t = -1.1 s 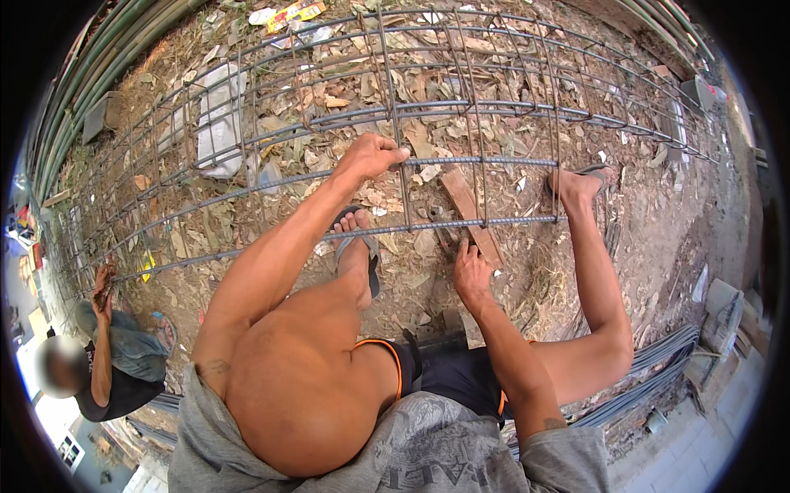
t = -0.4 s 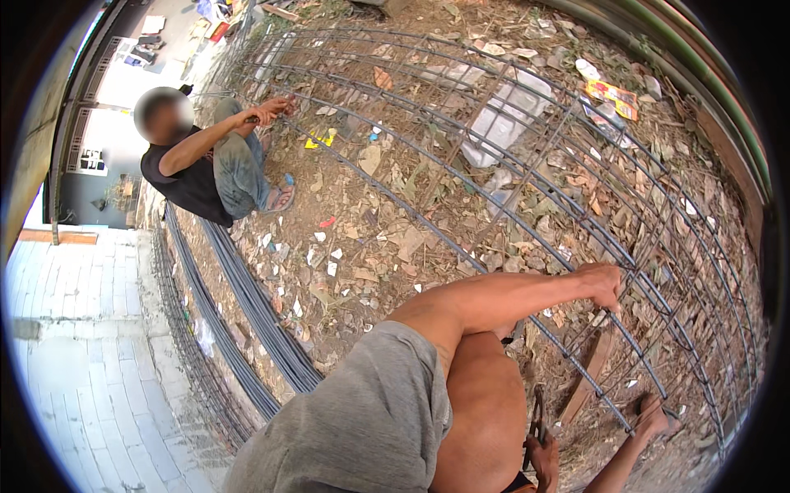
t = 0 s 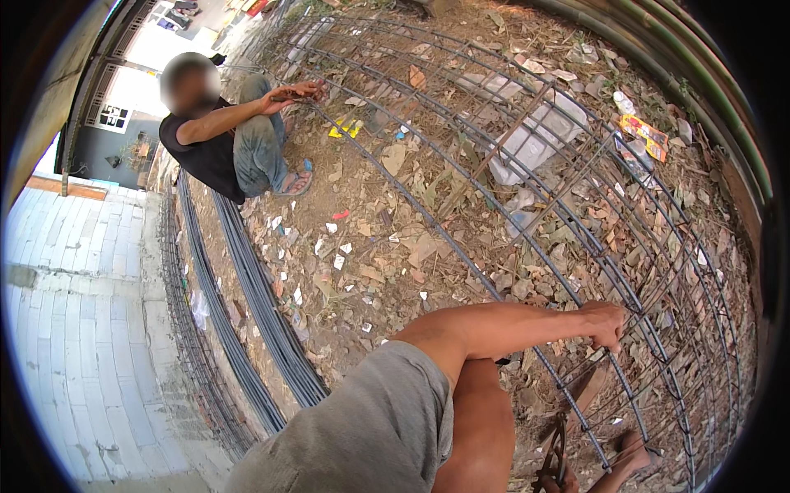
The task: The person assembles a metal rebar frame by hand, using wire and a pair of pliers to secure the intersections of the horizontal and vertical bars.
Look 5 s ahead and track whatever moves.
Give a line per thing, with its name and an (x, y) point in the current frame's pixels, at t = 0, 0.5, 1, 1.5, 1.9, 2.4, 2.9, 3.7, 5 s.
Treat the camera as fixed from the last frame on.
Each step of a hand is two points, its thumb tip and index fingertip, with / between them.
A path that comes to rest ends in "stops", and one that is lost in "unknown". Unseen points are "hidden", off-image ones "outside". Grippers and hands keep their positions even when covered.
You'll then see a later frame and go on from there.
metal pliers: (554, 455) (556, 446) (560, 443) (559, 444) (568, 446) (630, 401) (618, 380) stops
right hand: (544, 470)/(555, 453) (554, 466)/(565, 446) (553, 465)/(561, 444) (548, 467)/(561, 446) (555, 470)/(572, 447) (635, 444)/(646, 404) (622, 429)/(634, 384) (619, 431)/(635, 387) (624, 410)/(639, 397)

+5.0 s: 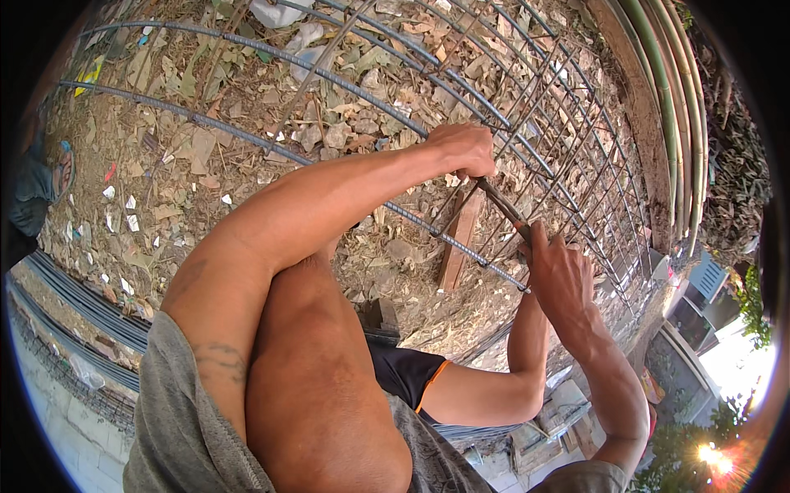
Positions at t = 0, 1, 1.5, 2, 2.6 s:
right hand: (533, 244)/(544, 226) (543, 234)/(551, 242) (546, 240)/(565, 230) (541, 243)/(561, 216) (534, 265)/(544, 216)

